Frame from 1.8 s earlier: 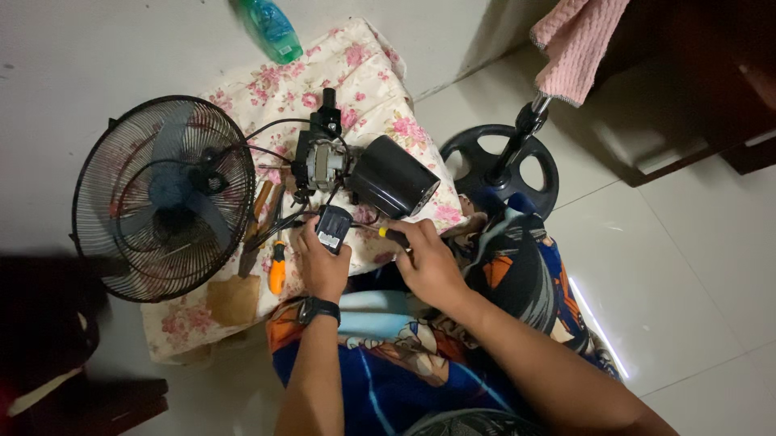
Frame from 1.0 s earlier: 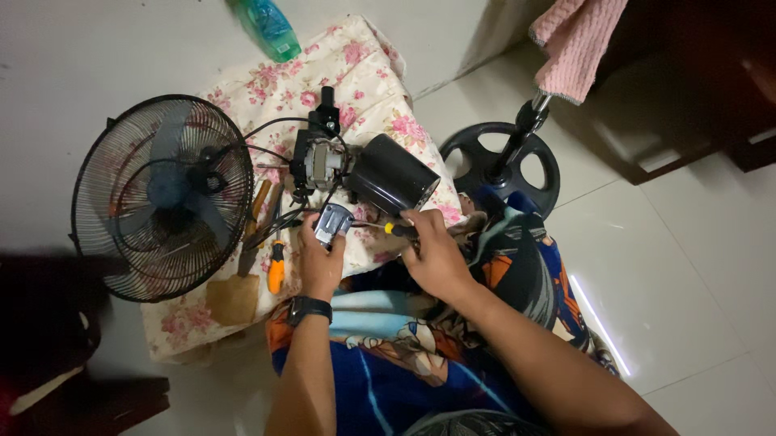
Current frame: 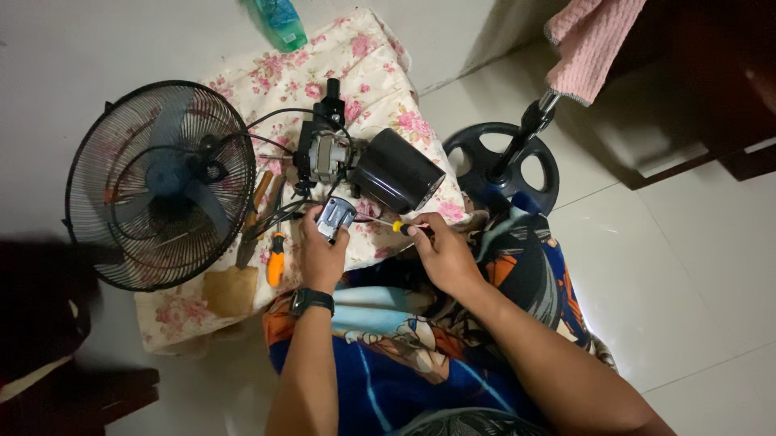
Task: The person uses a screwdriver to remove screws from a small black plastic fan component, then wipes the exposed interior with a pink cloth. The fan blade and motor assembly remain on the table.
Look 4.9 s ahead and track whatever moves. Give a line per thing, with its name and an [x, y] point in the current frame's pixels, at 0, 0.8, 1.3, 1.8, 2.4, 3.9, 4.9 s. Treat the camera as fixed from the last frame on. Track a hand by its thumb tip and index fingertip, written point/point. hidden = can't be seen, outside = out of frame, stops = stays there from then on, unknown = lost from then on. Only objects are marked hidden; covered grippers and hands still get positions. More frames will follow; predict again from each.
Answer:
yellow and black screwdriver: [398, 226] [322, 234] [325, 238] [331, 239] [325, 239] [410, 228] [398, 221]
left hand: [344, 228]/[319, 206] [353, 225]/[324, 206] [355, 222]/[303, 205] [352, 225]/[297, 207] [355, 226]/[307, 205] [358, 229]/[320, 207] [353, 238]/[328, 214]
right hand: [410, 230]/[416, 224] [331, 235]/[341, 223] [332, 239]/[343, 223] [339, 241]/[351, 230] [333, 243]/[342, 231] [424, 230]/[428, 226] [413, 230]/[417, 223]

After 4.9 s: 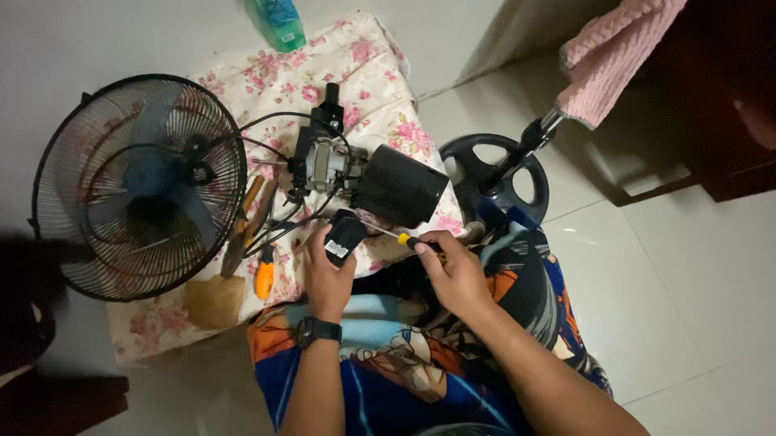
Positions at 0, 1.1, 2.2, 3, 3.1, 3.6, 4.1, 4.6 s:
yellow and black screwdriver: [404, 239] [386, 237] [381, 230] [405, 236] [409, 238] [394, 237] stops
black plastic switch cover with white label: [343, 239] [349, 233] [351, 229] [348, 225] [348, 225] [351, 222] stops
black plastic switch box body: [347, 241] [352, 236] [355, 230] [352, 226] [352, 226] stops
left hand: [352, 252]/[328, 226] [358, 250]/[332, 222] [355, 247]/[338, 206] [355, 247]/[349, 212] [354, 244]/[351, 211] [348, 248]/[357, 215] [347, 250]/[348, 216] [357, 248]/[347, 216]
right hand: [420, 248]/[423, 241] [395, 247]/[406, 243] [387, 232]/[396, 233] [428, 227]/[420, 229] [434, 232]/[424, 238] [406, 252]/[411, 237] [414, 256]/[418, 240] [417, 255]/[422, 237]

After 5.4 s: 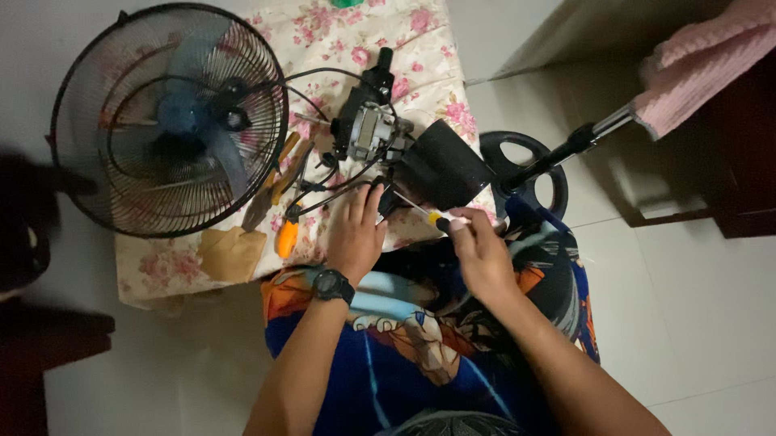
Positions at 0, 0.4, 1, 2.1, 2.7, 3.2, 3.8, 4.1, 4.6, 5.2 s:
yellow and black screwdriver: [434, 218] [429, 206] [445, 199] [423, 192] [428, 191] [426, 193] [421, 197] [430, 199] stops
left hand: [385, 224]/[379, 186] [380, 225]/[374, 183] [380, 224]/[368, 180] [380, 220]/[361, 176] stops
right hand: [455, 227]/[454, 215] [452, 212]/[453, 202] [429, 199]/[443, 190] [436, 194]/[440, 181] [436, 203]/[449, 173] [435, 207]/[442, 173] [440, 205]/[444, 198] [434, 211]/[449, 186] [441, 212]/[443, 200] [442, 215]/[449, 188]

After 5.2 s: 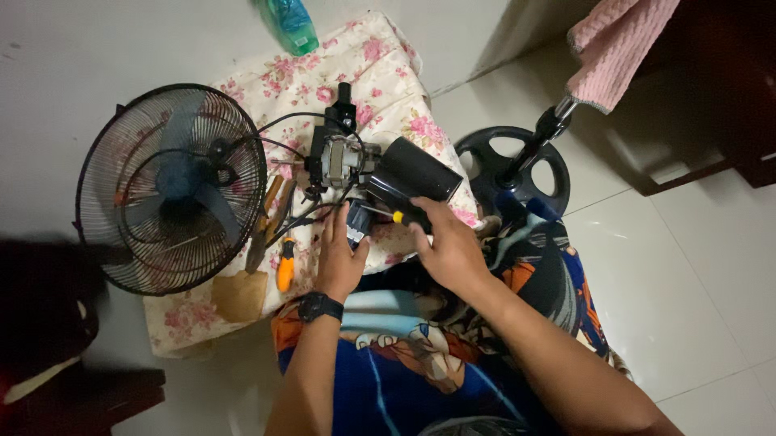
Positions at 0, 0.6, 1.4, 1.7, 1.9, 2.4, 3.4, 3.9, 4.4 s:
right hand: [413, 227]/[416, 200] [408, 233]/[414, 210] [413, 230]/[422, 215] [414, 232]/[419, 219] [415, 230]/[420, 216] [416, 229]/[422, 216] [412, 226]/[416, 218] [430, 214]/[426, 216] [423, 219]/[414, 224]

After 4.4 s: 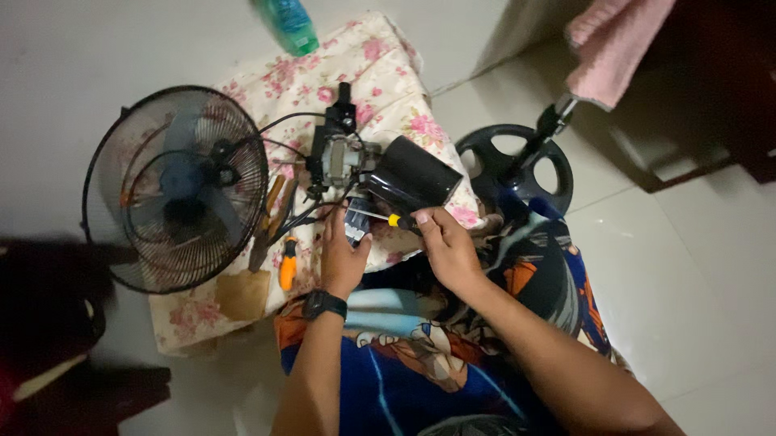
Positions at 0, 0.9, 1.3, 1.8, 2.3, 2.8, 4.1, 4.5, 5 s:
yellow and black screwdriver: [394, 219] [370, 232] [380, 231] [396, 221] [423, 220] [420, 218] [441, 229] [434, 246] [430, 249]
black plastic switch cover with white label: [356, 222] [361, 230] [361, 230] [379, 222] [361, 226] [346, 226] [322, 244] [339, 245] [336, 245]
black plastic switch box body: [360, 224] [364, 232] [364, 232] [381, 223] [364, 226] [370, 230] stops
left hand: [368, 237]/[341, 201] [331, 247]/[319, 236] [340, 244]/[326, 230] [394, 251]/[364, 219] [378, 239]/[343, 217] [350, 244]/[340, 224] [313, 257]/[331, 242] [331, 261]/[338, 248] [329, 255]/[339, 240]
right hand: [421, 217]/[412, 222] [393, 220]/[391, 227] [410, 219]/[405, 235] [426, 213]/[416, 223] [448, 231]/[442, 228] [447, 227]/[441, 226] [469, 236]/[462, 234] [451, 250]/[454, 244] [447, 256]/[448, 248]

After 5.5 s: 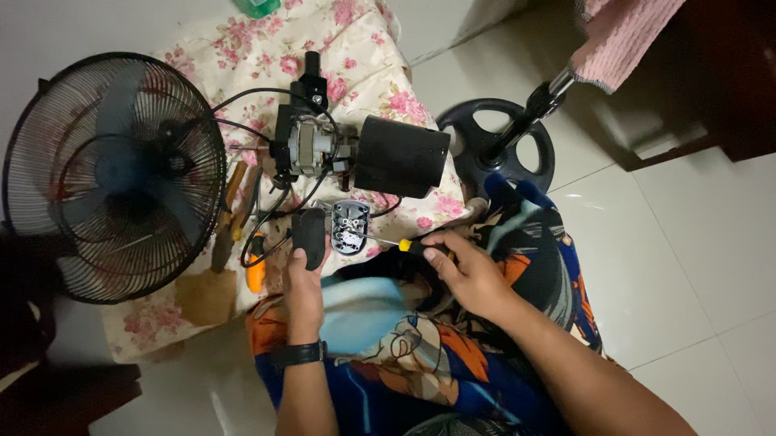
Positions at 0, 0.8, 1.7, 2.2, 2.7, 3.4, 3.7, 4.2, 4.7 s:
yellow and black screwdriver: [405, 245] [418, 236] [415, 235] [416, 235] [415, 237] [413, 239] [418, 237] [434, 209] [434, 212]
black plastic switch cover with white label: [308, 237] [308, 236] [307, 235] [298, 256] [311, 235] [302, 229] [302, 229] [302, 229] hidden
black plastic switch box body: [349, 226] [349, 226] [349, 226] [349, 226] [349, 226] [347, 230] [338, 231] [334, 238] [332, 235]
left hand: [298, 249]/[310, 230] [299, 250]/[311, 230] [302, 247]/[311, 236] [313, 272]/[280, 252] [325, 261]/[290, 233] [362, 244]/[324, 222] [356, 250]/[315, 222] [348, 257]/[308, 228] [351, 255]/[307, 224]
right hand: [429, 256]/[427, 244] [442, 242]/[439, 235] [434, 236]/[435, 236] [435, 235]/[434, 236] [433, 237]/[435, 238] [434, 241]/[434, 239] [440, 238]/[439, 238] [466, 216]/[458, 211] [465, 216]/[457, 215]

